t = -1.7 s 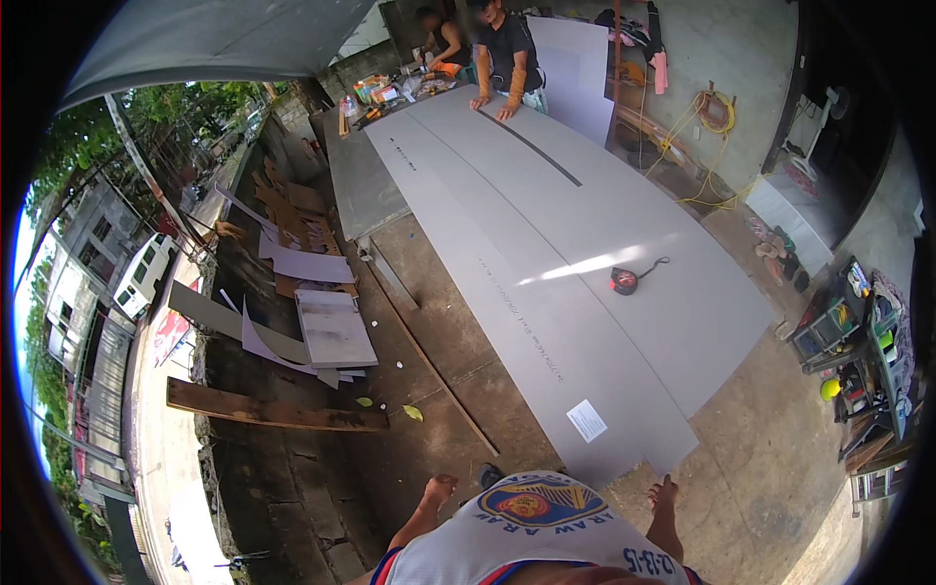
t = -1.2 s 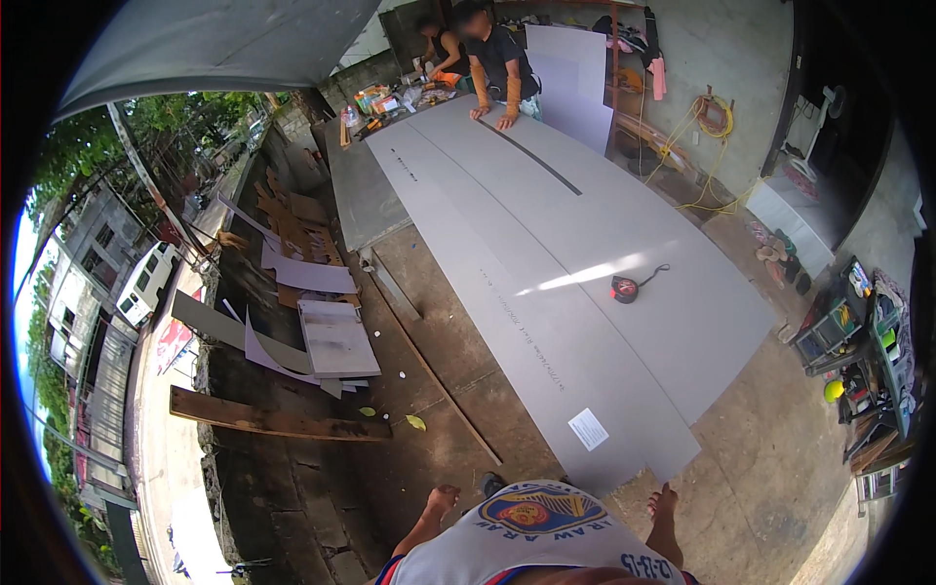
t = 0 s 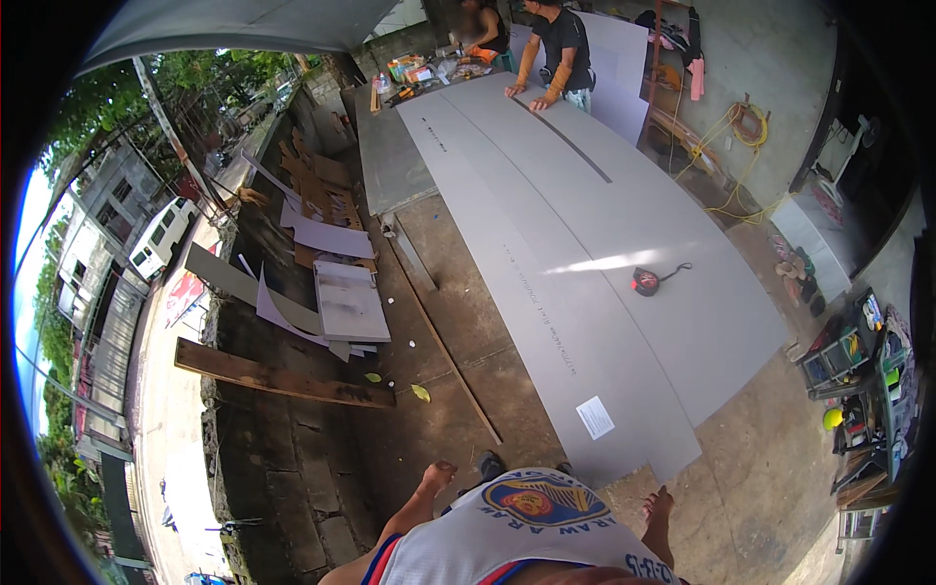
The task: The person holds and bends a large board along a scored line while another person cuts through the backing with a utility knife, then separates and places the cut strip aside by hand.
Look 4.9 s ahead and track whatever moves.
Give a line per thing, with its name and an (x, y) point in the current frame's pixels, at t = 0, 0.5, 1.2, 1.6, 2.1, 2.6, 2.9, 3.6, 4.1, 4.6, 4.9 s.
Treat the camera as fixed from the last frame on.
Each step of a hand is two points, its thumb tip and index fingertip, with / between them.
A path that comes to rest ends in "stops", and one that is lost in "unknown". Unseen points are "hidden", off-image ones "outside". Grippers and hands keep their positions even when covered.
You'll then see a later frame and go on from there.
left hand: (456, 467)/(455, 472) (449, 469)/(449, 470) (457, 483)/(457, 485) (467, 474)/(465, 477) (471, 471)/(467, 474) stops

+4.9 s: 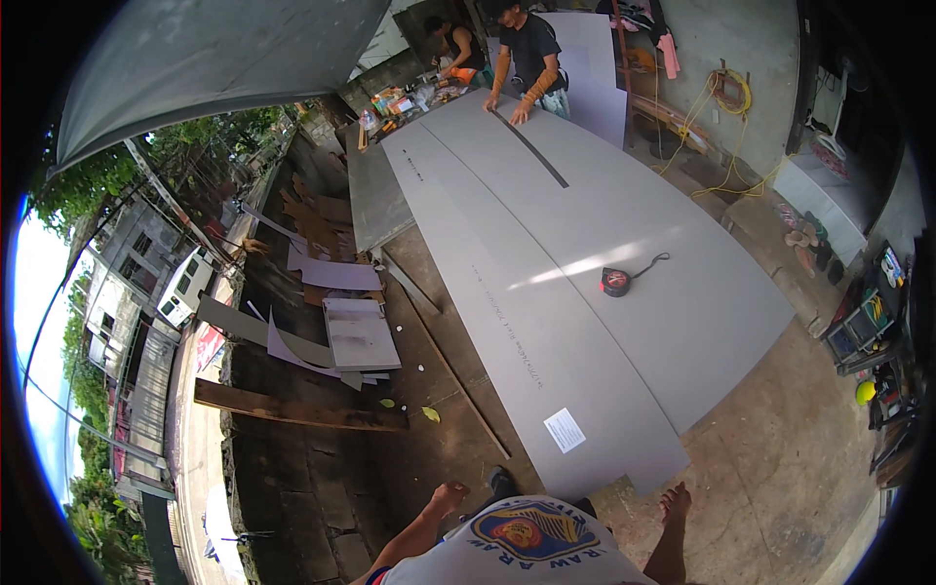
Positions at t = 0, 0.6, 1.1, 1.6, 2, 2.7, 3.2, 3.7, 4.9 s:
long narrow gray board strip: (526, 268) (526, 268) (531, 268) (529, 269) (530, 270) (530, 275) (528, 274) (529, 277) (493, 299)
right hand: (682, 482)/(676, 487) (683, 463)/(669, 470) (670, 464)/(667, 465) (664, 466)/(671, 463) (656, 469)/(667, 464) (657, 466)/(660, 464) (655, 468)/(656, 469) (668, 465)/(673, 469) (585, 485)/(600, 485)

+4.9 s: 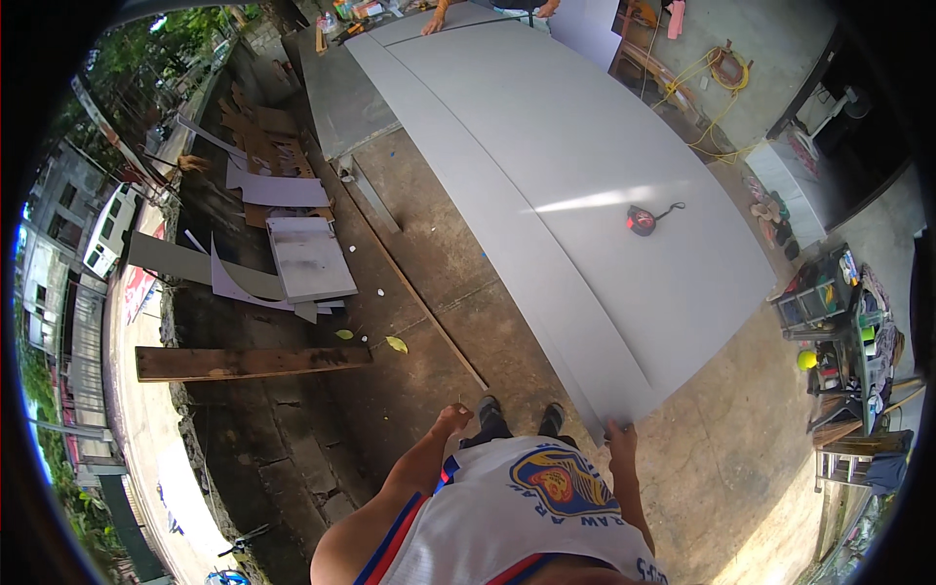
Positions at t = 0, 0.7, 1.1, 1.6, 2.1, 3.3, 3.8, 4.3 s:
long narrow gray board strip: (505, 219) (479, 229) (477, 235) (482, 238) (490, 239) (467, 249) (464, 248) (495, 243)
left hand: (471, 415)/(467, 414) (507, 290)/(517, 300) (507, 289)/(511, 295) (525, 311)/(518, 313) (497, 370)/(500, 379) (519, 340)/(519, 345) (497, 318)/(497, 322) (483, 419)/(479, 422)
right hand: (609, 419)/(617, 417) (597, 426)/(603, 421) (587, 438)/(595, 433) (611, 424)/(613, 421) (601, 430)/(606, 427) (614, 465)/(617, 460) (600, 434)/(605, 430) (612, 403)/(615, 408)

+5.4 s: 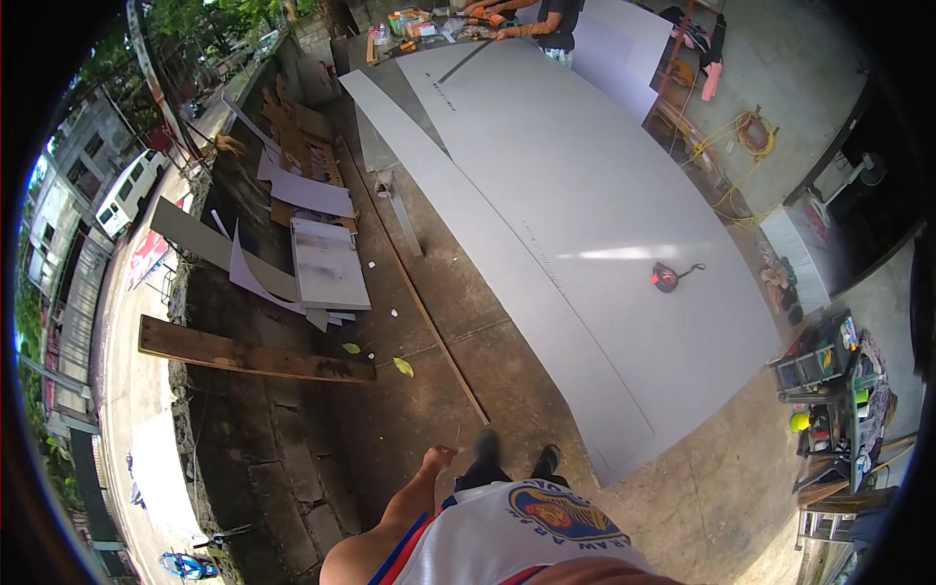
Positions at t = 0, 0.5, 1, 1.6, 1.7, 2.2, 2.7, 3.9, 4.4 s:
long narrow gray board strip: (494, 256) (494, 256) (494, 256) (423, 202) (423, 200) (425, 151) (428, 102) (346, 65) (351, 53)
left hand: (458, 450)/(454, 454) (457, 437)/(454, 439) (477, 378)/(478, 384) (418, 357)/(417, 364) (401, 344)/(402, 352) (417, 215)/(424, 234) (424, 187)/(428, 205) (381, 130)/(373, 128) (381, 131)/(377, 131)
right hand: (599, 535)/(604, 536) (630, 446)/(647, 445) (624, 443)/(626, 455) (550, 347)/(572, 339) (554, 326)/(578, 316) (526, 339)/(515, 363) (526, 337)/(509, 337) (414, 223)/(407, 221) (396, 175)/(383, 187)

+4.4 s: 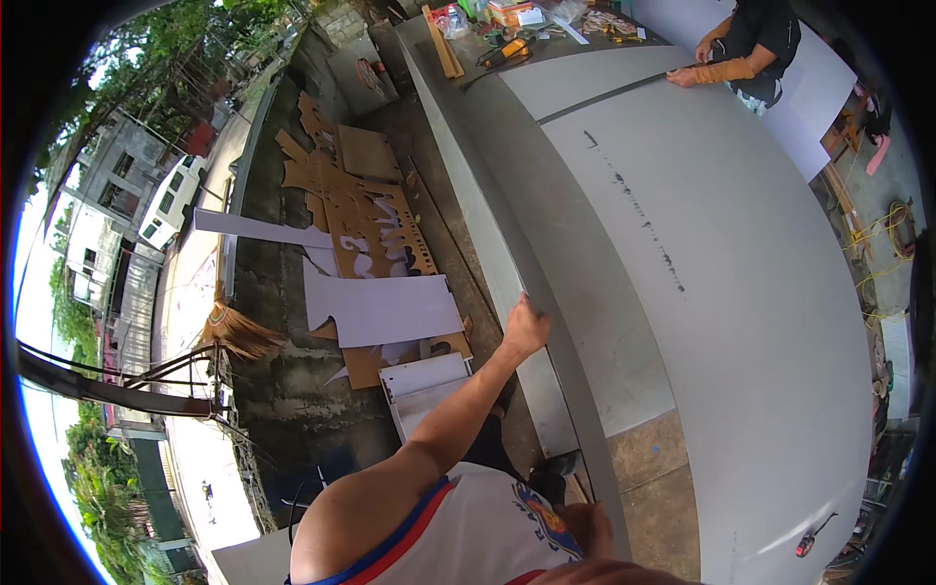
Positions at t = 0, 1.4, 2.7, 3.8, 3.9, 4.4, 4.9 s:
long narrow gray board strip: (519, 278) (425, 106) (452, 134) (438, 130) (444, 128) (450, 130) (440, 128)
left hand: (540, 312)/(525, 296) (467, 150)/(460, 145) (473, 160)/(445, 164) (480, 177)/(453, 173) stops
right hand: (605, 498)/(581, 507) (599, 439)/(596, 463) (596, 402)/(591, 422) stops

